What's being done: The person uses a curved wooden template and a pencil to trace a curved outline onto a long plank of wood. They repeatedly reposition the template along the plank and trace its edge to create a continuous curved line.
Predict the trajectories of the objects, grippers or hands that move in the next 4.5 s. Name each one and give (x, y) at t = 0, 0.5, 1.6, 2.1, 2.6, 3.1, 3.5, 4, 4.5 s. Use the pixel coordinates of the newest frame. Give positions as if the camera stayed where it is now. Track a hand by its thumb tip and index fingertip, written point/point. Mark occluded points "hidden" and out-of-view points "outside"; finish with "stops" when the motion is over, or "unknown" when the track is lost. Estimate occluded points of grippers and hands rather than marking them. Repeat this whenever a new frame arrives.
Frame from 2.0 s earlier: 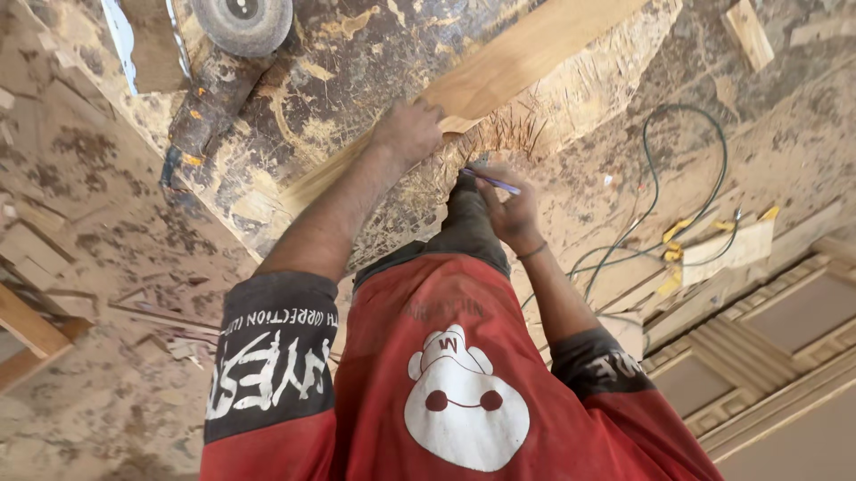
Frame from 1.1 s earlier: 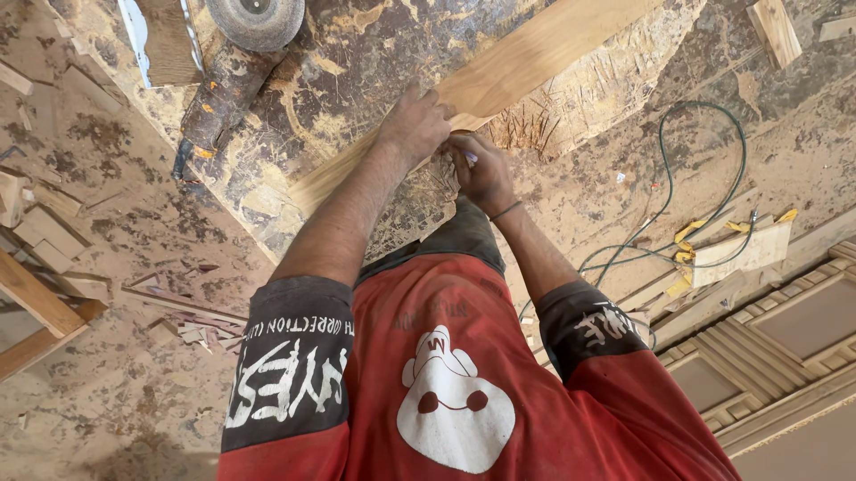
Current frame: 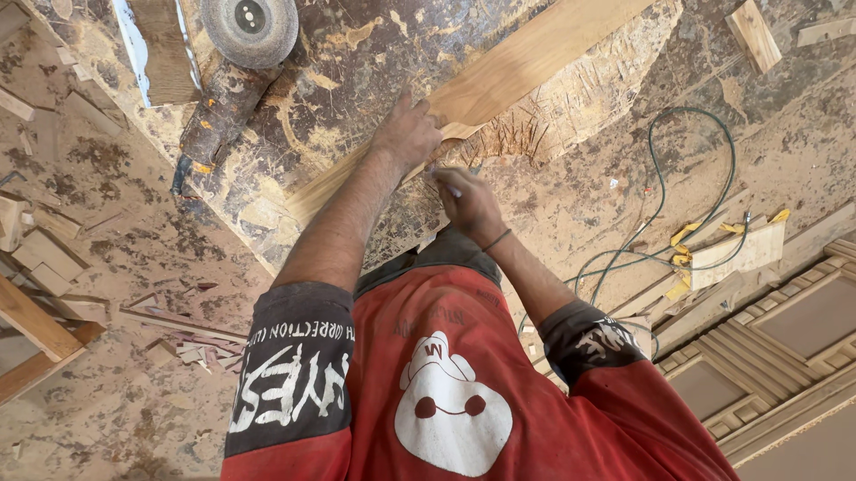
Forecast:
curved wooden template: (452, 130) (452, 127) (429, 106) (407, 86) (476, 85) (513, 84) stops
blue pencil: (448, 186) (461, 162) (484, 89) (486, 51) (541, 58) (567, 57) (582, 51) (580, 51) (571, 56)
left hand: (409, 150)/(415, 146) (418, 143)/(419, 143) (360, 173)/(343, 145) (400, 186)/(364, 170) (418, 180)/(394, 166) (481, 135)/(475, 119) (489, 122)/(486, 115) (484, 121)/(480, 116) (489, 130)/(473, 113)
right hand: (440, 183)/(434, 172) (447, 152)/(442, 144) (484, 103)/(472, 91) (475, 69)/(472, 55) (531, 74)/(525, 63) (561, 72)/(554, 65) (573, 63)/(565, 55) (569, 62)/(560, 53) (558, 76)/(556, 60)

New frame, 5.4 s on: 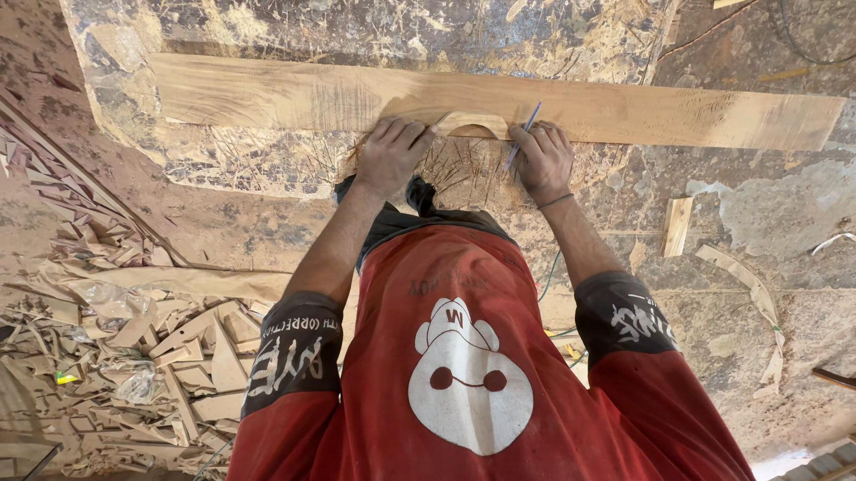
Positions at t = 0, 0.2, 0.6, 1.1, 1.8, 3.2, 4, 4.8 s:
curved wooden template: (471, 118) (471, 119) (476, 124) (477, 126) (478, 133) (462, 123) (473, 115) (434, 115)
blue pencil: (523, 135) (523, 136) (528, 140) (528, 144) (528, 153) (519, 143) (538, 133) (405, 100)
left hand: (426, 141)/(435, 127) (426, 144)/(435, 125) (433, 145)/(442, 125) (439, 145)/(444, 130) (437, 158)/(450, 129) (474, 165)/(481, 123) (478, 156)/(488, 116) (460, 154)/(464, 127)
right hand: (508, 129)/(509, 123) (509, 131)/(508, 123) (516, 136)/(510, 127) (517, 140)/(511, 129) (518, 147)/(512, 137) (511, 139)/(504, 130) (518, 132)/(522, 124) (399, 108)/(403, 105)

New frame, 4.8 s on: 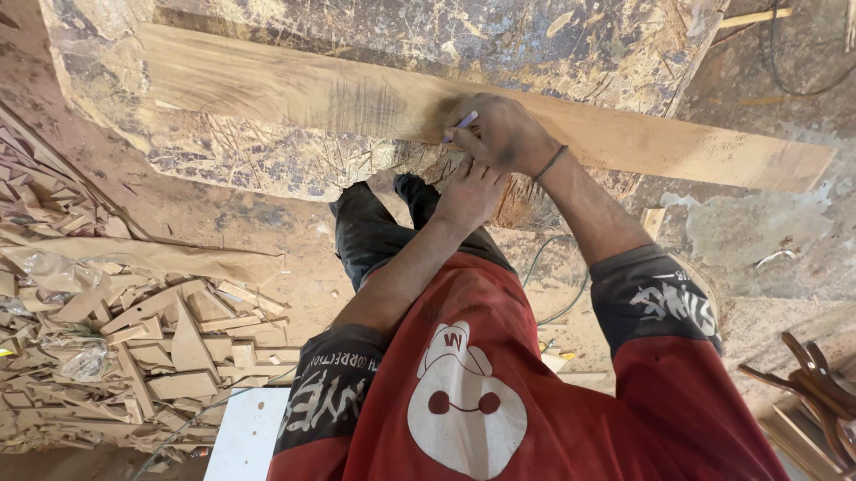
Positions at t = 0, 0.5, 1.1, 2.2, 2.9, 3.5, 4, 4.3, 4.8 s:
curved wooden template: (480, 138) (455, 133) (458, 125) (510, 120) (527, 127) (540, 133) stops
blue pencil: (460, 126) (472, 109) (475, 93) (568, 100) (601, 142) (619, 148) (613, 135) (613, 147) (631, 152)
left hand: (502, 182)/(510, 154) (494, 171)/(500, 139) (493, 169)/(498, 135) (508, 164)/(522, 129) (517, 172)/(528, 135) (519, 176)/(534, 137) (516, 177)/(531, 139) (515, 177)/(529, 138) (508, 183)/(530, 143)
right hand: (453, 134)/(456, 129) (464, 117)/(466, 112) (464, 103)/(465, 101) (556, 109)/(551, 106) (592, 146)/(585, 138) (606, 155)/(598, 138) (601, 142)/(593, 129) (604, 153)/(596, 139) (619, 155)/(616, 146)

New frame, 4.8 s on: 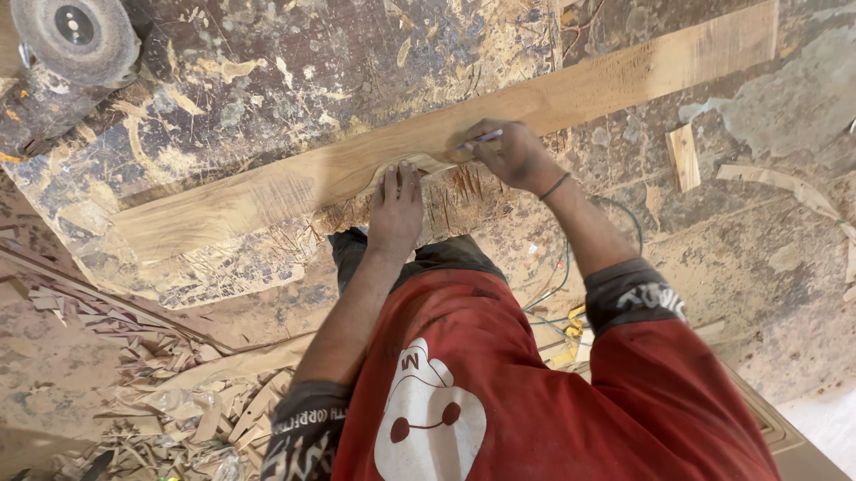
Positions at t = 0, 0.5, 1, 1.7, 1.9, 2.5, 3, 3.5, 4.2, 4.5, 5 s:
curved wooden template: (412, 159) (423, 166) (427, 168) (417, 147) (415, 146) (404, 146) (385, 153) (421, 159) (412, 172) (389, 177) (385, 173)
blue pencil: (480, 139) (483, 146) (475, 168) (467, 153) (465, 151) (463, 150) (457, 158) (461, 163) (459, 179) (395, 255) (363, 220)
left hand: (413, 207)/(409, 168) (408, 209)/(413, 179) (408, 207)/(415, 177) (400, 186)/(407, 157) (391, 187)/(399, 158) (376, 179)/(378, 146) (340, 183)/(340, 151) (391, 171)/(410, 169) (403, 193)/(400, 180) (380, 197)/(382, 185) (337, 200)/(378, 174)
right hand: (469, 148)/(468, 140) (471, 153)/(466, 149) (463, 177)/(463, 167) (452, 164)/(453, 150) (449, 160)/(448, 146) (452, 154)/(445, 149) (443, 155)/(442, 160) (440, 173)/(445, 163) (447, 190)/(448, 179) (378, 240)/(380, 225) (353, 213)/(354, 210)

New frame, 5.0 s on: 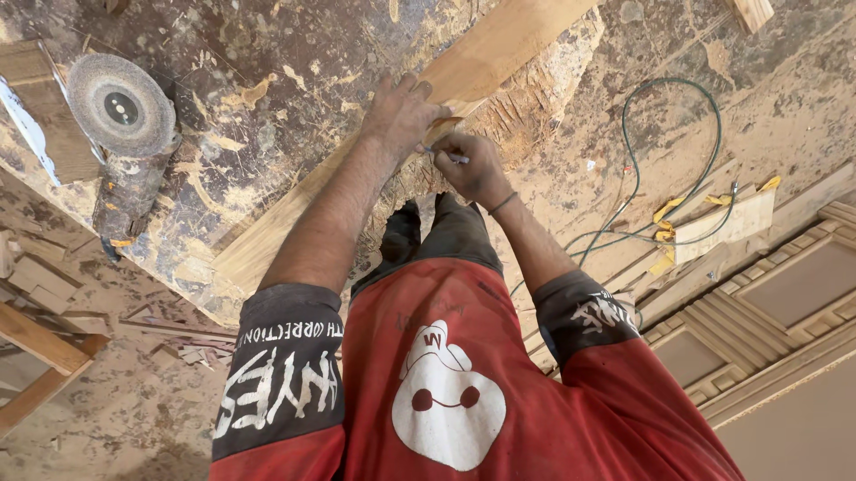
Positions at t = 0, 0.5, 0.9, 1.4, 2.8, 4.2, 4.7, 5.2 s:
curved wooden template: (452, 108) (452, 105) (450, 105) (449, 104) (431, 124) (236, 275) (221, 266) (231, 245)
blue pencil: (451, 156) (468, 147) (457, 148) (444, 160) (475, 117) (228, 237) (223, 224) (241, 190)
left hand: (418, 152)/(446, 112) (415, 150)/(444, 114) (419, 148)/(444, 113) (412, 155)/(445, 112) (413, 172)/(405, 132) (202, 291)/(201, 279) (188, 283)/(181, 275) (209, 266)/(200, 242)
right hand: (440, 152)/(438, 150) (460, 136)/(461, 130) (445, 135)/(445, 127) (434, 156)/(431, 151) (467, 128)/(462, 122) (250, 250)/(228, 250) (236, 234)/(223, 236) (253, 206)/(238, 207)

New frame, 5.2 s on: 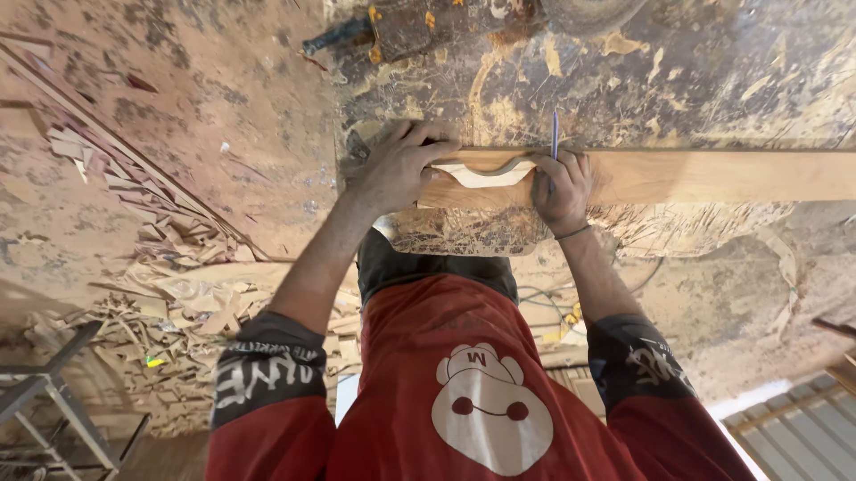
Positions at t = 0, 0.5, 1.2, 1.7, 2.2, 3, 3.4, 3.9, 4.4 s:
curved wooden template: (484, 180) (487, 174) (491, 172) (477, 172) (472, 181) (467, 199) stops
blue pencil: (554, 144) (559, 138) (565, 133) (533, 128) (525, 136) (517, 157) (519, 165) stops
left hand: (436, 179)/(451, 149) (435, 178)/(440, 137) (371, 181)/(372, 150) (418, 169)/(432, 150) (409, 164)/(421, 157) (407, 181)/(413, 177) (408, 185)/(410, 181) (414, 182)/(417, 172) (424, 185)/(425, 171)
right hand: (542, 165)/(536, 156) (546, 156)/(540, 147) (549, 157)/(547, 147) (526, 162)/(526, 147) (535, 169)/(522, 157) (530, 186)/(515, 179) (524, 194)/(517, 186) stops

